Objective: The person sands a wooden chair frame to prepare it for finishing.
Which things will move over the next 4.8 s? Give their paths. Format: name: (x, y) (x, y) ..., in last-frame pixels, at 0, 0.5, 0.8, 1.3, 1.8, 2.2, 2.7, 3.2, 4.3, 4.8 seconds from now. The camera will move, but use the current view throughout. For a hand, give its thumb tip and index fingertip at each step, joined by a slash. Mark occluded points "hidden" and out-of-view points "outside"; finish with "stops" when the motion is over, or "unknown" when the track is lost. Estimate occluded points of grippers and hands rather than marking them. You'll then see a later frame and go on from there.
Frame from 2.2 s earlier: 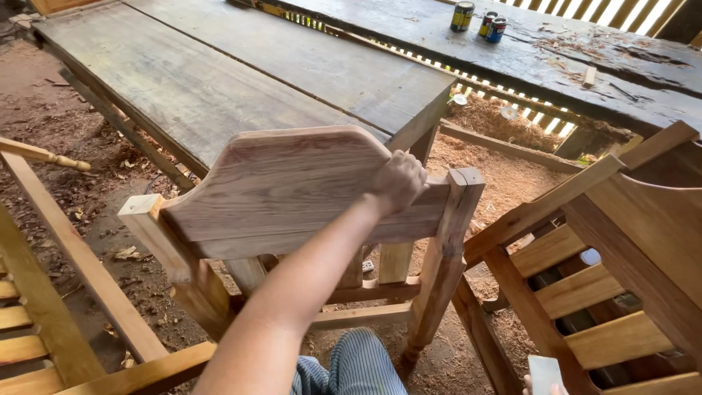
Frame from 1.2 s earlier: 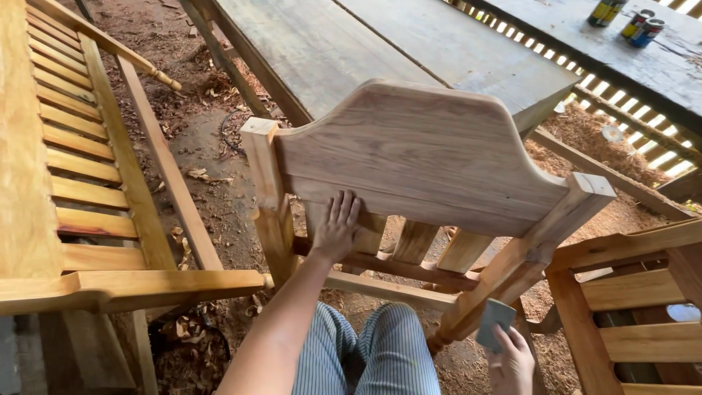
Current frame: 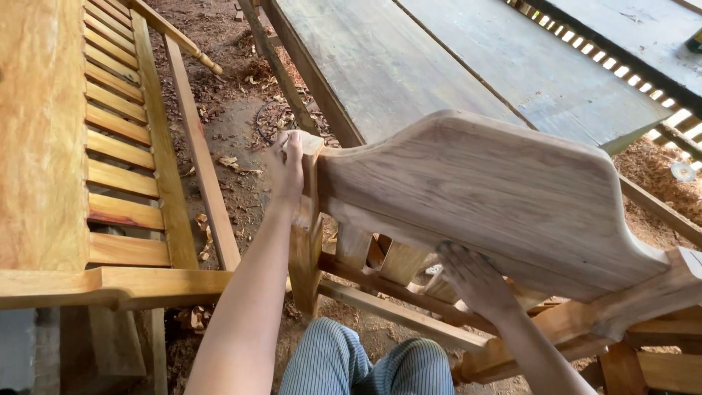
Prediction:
dark gray sanding pad: (461, 253) (345, 214) (451, 257) (354, 221) hidden hidden hidden (474, 262) (526, 260) (565, 268)
left hand: (293, 135)/(293, 136) (291, 134)/(307, 156) (290, 138)/(308, 155) (287, 142)/(310, 150) (286, 142)/(308, 153) (287, 141)/(307, 150) (288, 144)/(305, 160) stops
right hand: (439, 275)/(430, 247) (346, 246)/(340, 212) (427, 287)/(423, 250) (361, 252)/(349, 223) (408, 268)/(408, 233) (370, 247)/(359, 220) (401, 272)/(401, 231) (436, 275)/(445, 245) (510, 247)/(553, 259) (555, 258)/(591, 271)

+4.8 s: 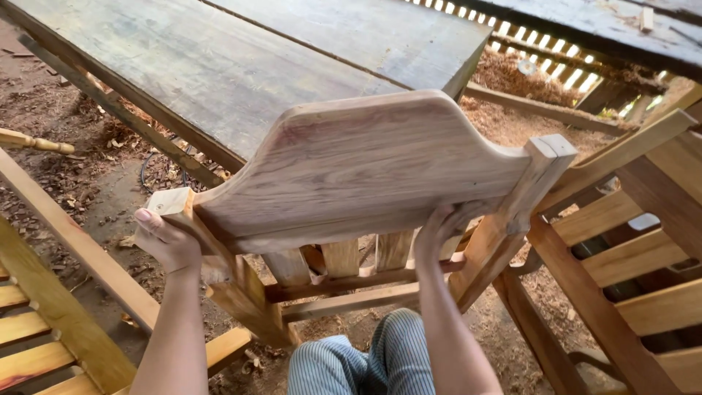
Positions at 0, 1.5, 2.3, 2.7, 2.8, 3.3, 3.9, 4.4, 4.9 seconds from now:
dark gray sanding pad: (458, 212) (392, 231) (463, 230) (298, 243) (337, 240) (377, 234) (362, 256) (283, 286) (133, 252)
left hand: (142, 216)/(171, 223) (143, 216)/(174, 224) (146, 215)/(180, 225) (141, 217)/(176, 223) (135, 217)/(173, 226) (171, 241)/(200, 251) (341, 288)/(332, 264) (269, 280)/(274, 275) (110, 248)/(113, 237)
right hand: (447, 207)/(479, 204) (356, 245)/(384, 215) (417, 225)/(459, 212) (277, 284)/(282, 240) (317, 277)/(317, 239) (361, 250)/(370, 230) (360, 258)/(361, 241) (284, 264)/(283, 247) (316, 103)/(361, 141)

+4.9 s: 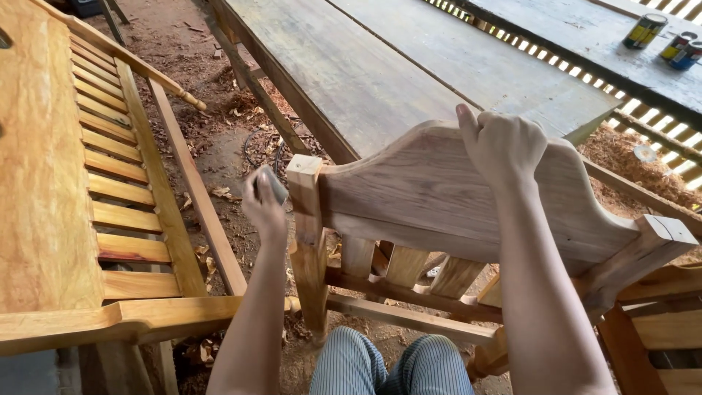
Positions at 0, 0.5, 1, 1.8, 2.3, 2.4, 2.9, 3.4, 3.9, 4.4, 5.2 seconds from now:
dark gray sanding pad: (272, 185) (279, 177) (272, 186) (281, 170) (276, 179) (275, 181) hidden hidden hidden hidden hidden
left hand: (261, 176)/(262, 169) (257, 175)/(291, 172) (258, 189)/(289, 184) (244, 180)/(291, 166) (264, 215)/(285, 215) (262, 195)/(288, 202) (264, 204)/(293, 216) (270, 229)/(287, 226) (272, 236)/(291, 234) (268, 233)/(301, 234) (269, 230)/(297, 232)
right hand: (460, 111)/(485, 152) (471, 132)/(495, 176) (472, 132)/(494, 175) (474, 137)/(494, 179) (471, 137)/(491, 181) (473, 136)/(490, 181) (474, 135)/(492, 181) (476, 133)/(491, 178) (477, 127)/(490, 176) (477, 131)/(492, 178) (476, 128)/(487, 173)

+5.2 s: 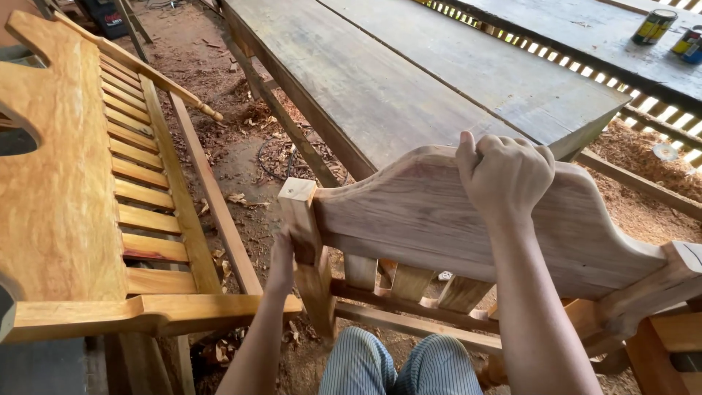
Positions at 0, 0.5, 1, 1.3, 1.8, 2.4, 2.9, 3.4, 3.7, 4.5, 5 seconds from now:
dark gray sanding pad: hidden hidden (297, 263) (286, 254) (270, 215) (277, 221) (277, 182) (298, 249) hidden hidden hidden
left hand: (278, 233)/(305, 235) (286, 251)/(311, 259) (299, 258)/(304, 252) (273, 245)/(284, 242) (259, 203)/(277, 201) (268, 214)/(277, 204) (275, 191)/(285, 188) (287, 242)/(311, 255) (275, 235)/(303, 232) (291, 238)/(307, 248) (280, 226)/(302, 237)

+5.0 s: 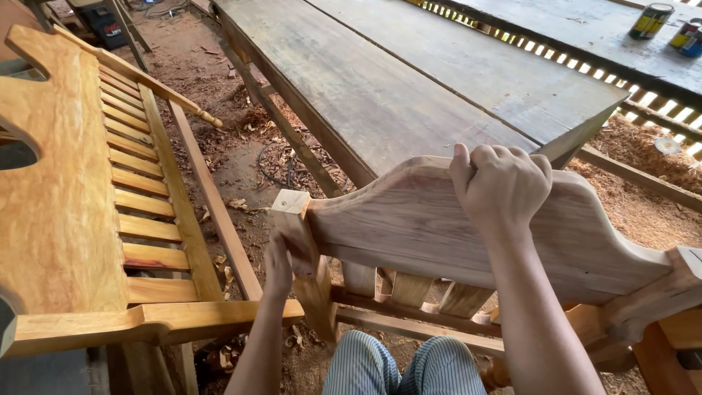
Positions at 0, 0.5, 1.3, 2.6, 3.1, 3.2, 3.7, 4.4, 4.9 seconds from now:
dark gray sanding pad: hidden (274, 194) (314, 301) (308, 244) (308, 224) (314, 244) (307, 258) (308, 251) (305, 265)
left hand: (276, 235)/(298, 245) (279, 217)/(291, 217) (313, 299)/(310, 292) (340, 254)/(297, 239) (338, 240)/(299, 223) (337, 258)/(304, 240) (334, 260)/(291, 256) (331, 249)/(290, 243) (329, 271)/(292, 254)

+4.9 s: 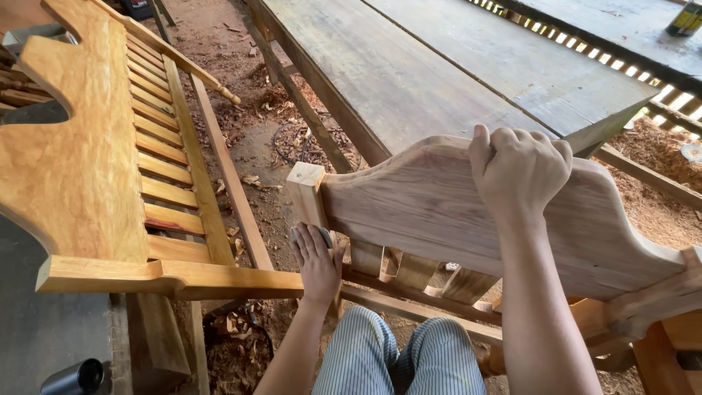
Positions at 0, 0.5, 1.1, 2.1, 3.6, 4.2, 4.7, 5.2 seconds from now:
dark gray sanding pad: (318, 237) (280, 241) (347, 273) (460, 151) (668, 318) (697, 313) (667, 322) (672, 322)
left hand: (341, 245)/(307, 225) (291, 240)/(294, 236) (348, 272)/(339, 275) (480, 141)/(481, 124) (499, 116)/(470, 141) (499, 120)/(470, 145) stops
right hand: (485, 125)/(495, 164) (484, 122)/(498, 166) (485, 124)/(497, 164) (472, 168)/(486, 148) (649, 309)/(690, 312) (688, 299)/outside (664, 304)/outside (648, 313)/outside

